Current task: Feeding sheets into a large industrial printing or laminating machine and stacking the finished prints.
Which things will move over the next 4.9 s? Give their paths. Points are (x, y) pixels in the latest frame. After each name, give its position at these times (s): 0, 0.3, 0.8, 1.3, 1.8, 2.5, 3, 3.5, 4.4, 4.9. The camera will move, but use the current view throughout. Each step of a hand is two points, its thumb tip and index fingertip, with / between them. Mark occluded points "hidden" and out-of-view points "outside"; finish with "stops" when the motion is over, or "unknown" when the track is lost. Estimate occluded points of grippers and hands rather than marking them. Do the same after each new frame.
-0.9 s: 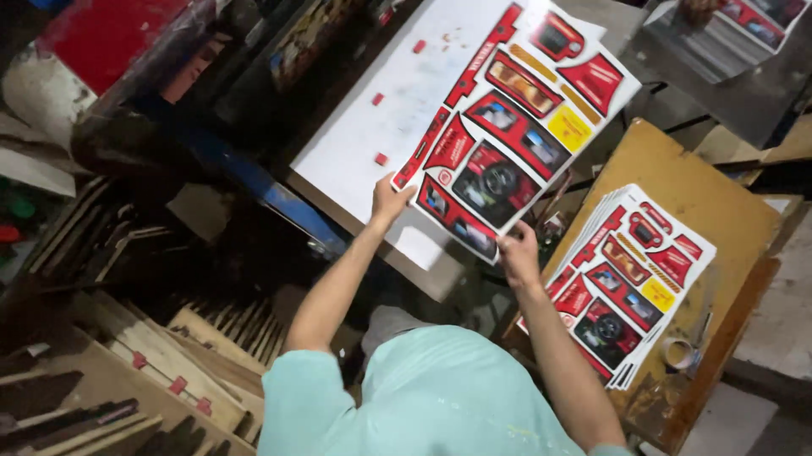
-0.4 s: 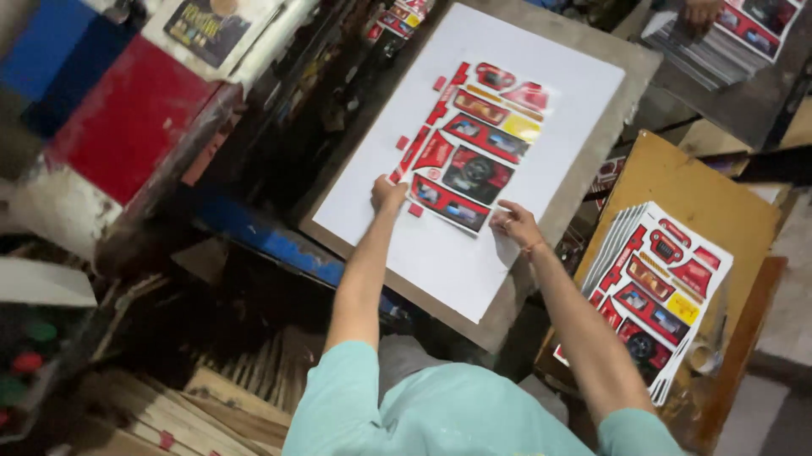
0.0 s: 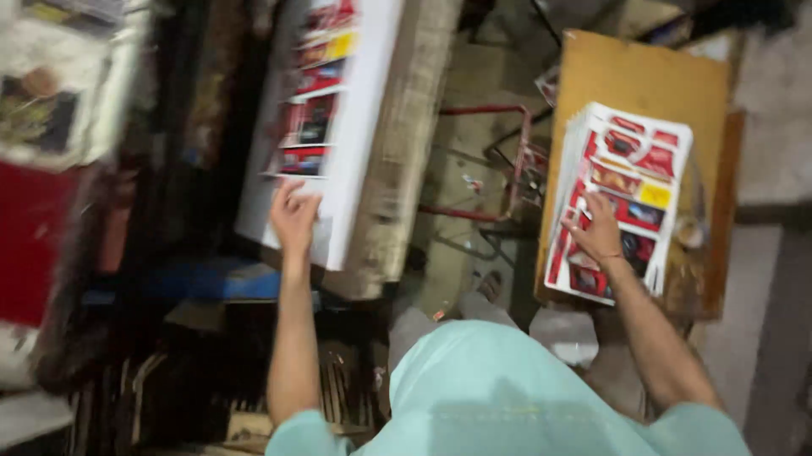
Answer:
red printed sticker sheet: (622, 203) (631, 228) (630, 239) (579, 213) (407, 115) (313, 92) (313, 92) (313, 92) (313, 92) hidden
red printed sticker sheet: hidden hidden hidden (617, 196) (617, 196) (624, 221) (608, 214) (578, 188) (396, 97) outside
left hand: (317, 199)/(304, 185) (463, 249)/(457, 232) (553, 275)/(545, 262) (527, 247)/(522, 230) (361, 173)/(351, 174) (349, 226)/(340, 219) (560, 294)/(559, 269) (601, 240)/(592, 222) (339, 156)/(327, 156) (316, 191)/(303, 181)
right hand: (565, 218)/(588, 194) (591, 298)/(626, 288) (593, 307)/(610, 291) (580, 263)/(570, 244) (452, 176)/(458, 161) (550, 264)/(571, 271) (551, 254)/(560, 256) (603, 266)/(598, 254) (432, 161)/(438, 144) (553, 212)/(560, 213)

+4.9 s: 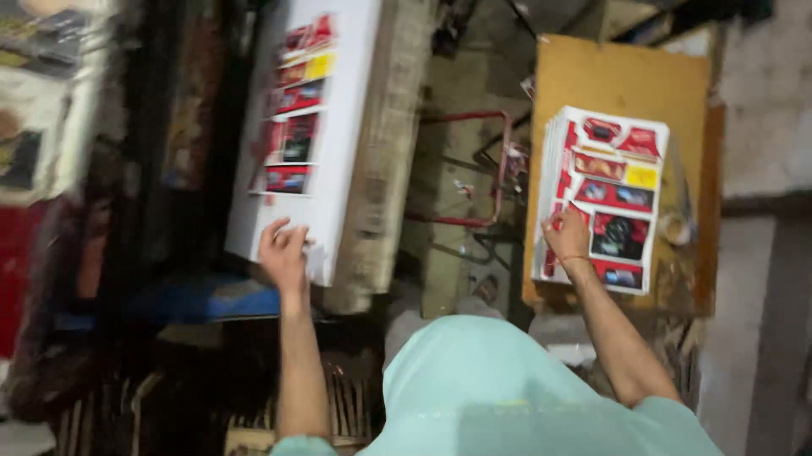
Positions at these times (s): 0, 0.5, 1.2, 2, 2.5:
red printed sticker sheet: (609, 200) (593, 209) (567, 185) (365, 120) (295, 116)
red printed sticker sheet: hidden hidden (599, 186) (599, 186) (614, 209)
left hand: (301, 228)/(288, 220) (520, 281)/(518, 268) (552, 232)/(548, 212) (335, 186)/(325, 190) (344, 231)/(333, 221)
right hand: (539, 222)/(546, 222) (541, 265)/(549, 267) (579, 244)/(568, 225) (429, 173)/(431, 159) (537, 254)/(558, 255)

